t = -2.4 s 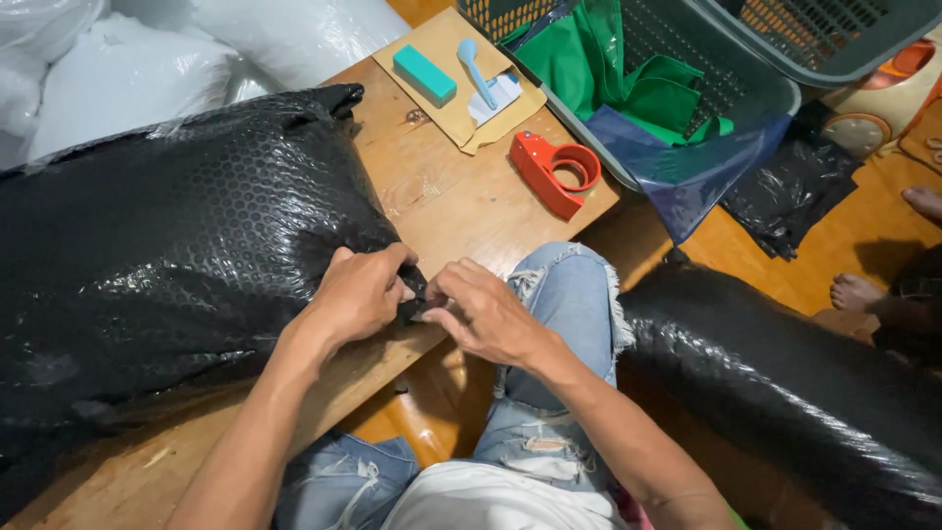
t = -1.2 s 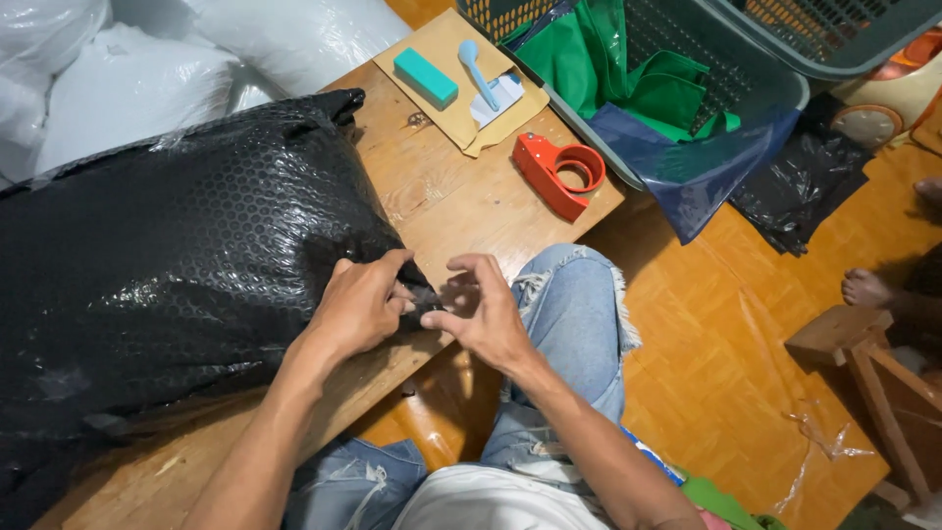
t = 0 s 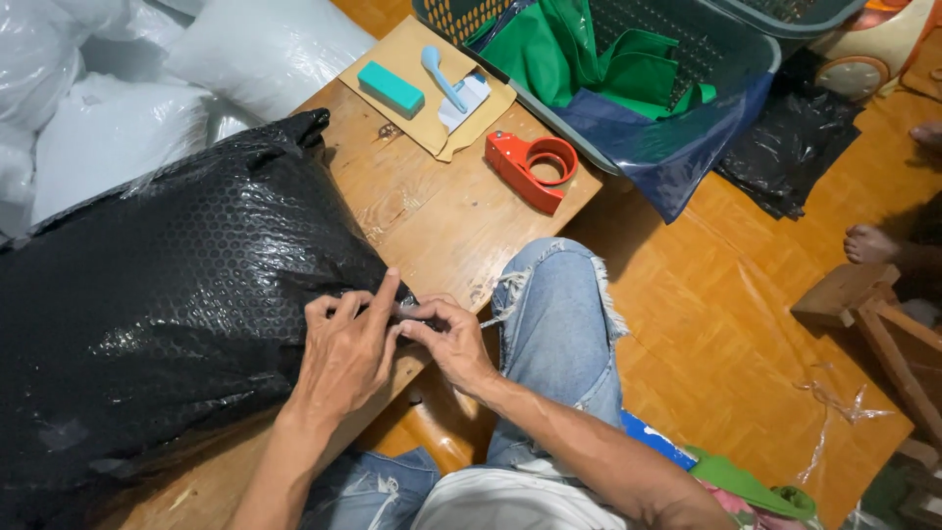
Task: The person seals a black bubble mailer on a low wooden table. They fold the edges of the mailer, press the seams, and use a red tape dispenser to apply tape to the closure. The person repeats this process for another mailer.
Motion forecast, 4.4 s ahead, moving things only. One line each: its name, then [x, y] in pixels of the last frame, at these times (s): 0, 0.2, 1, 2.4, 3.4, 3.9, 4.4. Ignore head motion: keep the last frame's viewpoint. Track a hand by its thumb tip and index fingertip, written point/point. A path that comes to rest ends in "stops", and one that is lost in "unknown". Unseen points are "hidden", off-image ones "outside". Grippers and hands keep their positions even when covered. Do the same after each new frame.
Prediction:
stuffed black bubble mailer: [147, 324] [148, 321] [154, 319] [161, 320] [153, 318] [156, 318] [168, 321]
left hand: [394, 321]/[397, 266] [392, 326]/[388, 264] [389, 327]/[376, 261] [395, 328]/[398, 273] [393, 325]/[360, 277] [389, 333]/[351, 270] [378, 344]/[307, 304]
right hand: [398, 329]/[404, 318] [398, 329]/[405, 316] [402, 325]/[406, 320] [404, 298]/[415, 290] [389, 309]/[407, 293] [388, 328]/[406, 299] [403, 334]/[402, 306]

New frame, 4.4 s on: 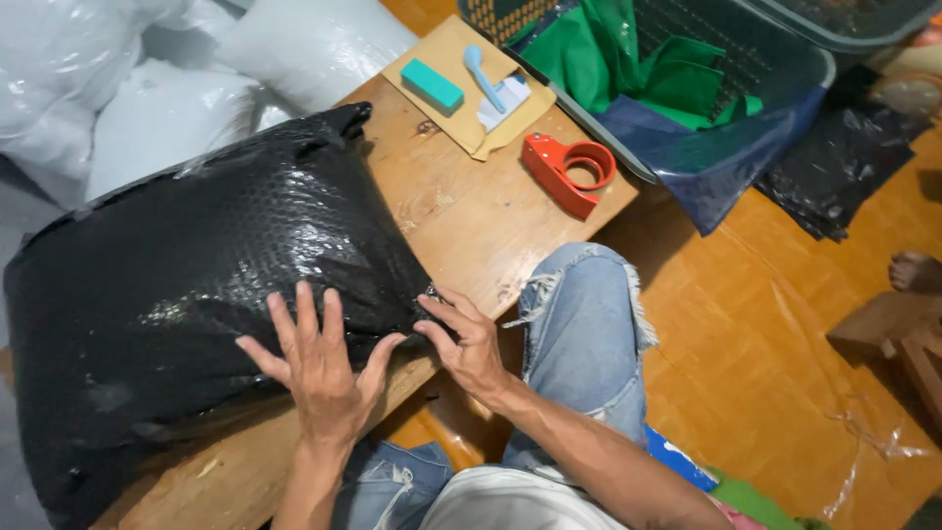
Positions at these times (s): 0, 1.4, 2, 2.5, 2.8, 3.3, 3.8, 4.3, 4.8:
stuffed black bubble mailer: [199, 302] [238, 332] [36, 305] [162, 307] [175, 320] [224, 335] [227, 330] [235, 326] [223, 332]
left hand: [396, 336]/[330, 293] outside/[88, 439] outside [99, 405]/outside [83, 405]/[9, 373] [156, 298]/[96, 258] [180, 315]/[113, 270] [130, 297]/[65, 285] [193, 409]/[62, 395]
right hand: [420, 327]/[421, 300] [405, 171]/[421, 181] outside/[257, 44] [293, 210]/[307, 142] [300, 220]/[327, 143] [239, 231]/[255, 155] [249, 246]/[274, 176] [265, 201]/[295, 144] [321, 280]/[336, 180]

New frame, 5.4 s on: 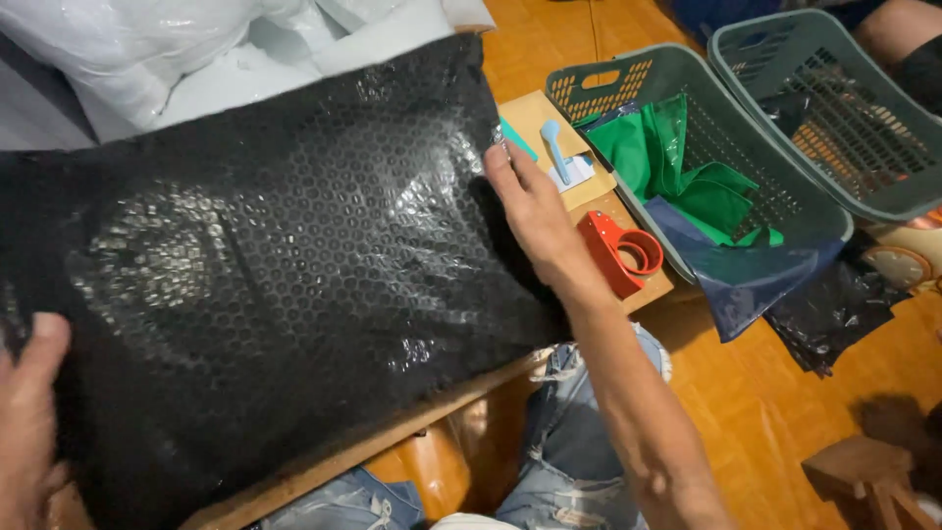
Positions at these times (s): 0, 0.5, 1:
stuffed black bubble mailer: [272, 280] [319, 344] [666, 319]
left hand: [48, 327]/[50, 292] [202, 405]/[199, 356] [694, 438]/[683, 281]
right hand: [497, 158]/[501, 148] [465, 284]/[501, 237] [940, 485]/outside

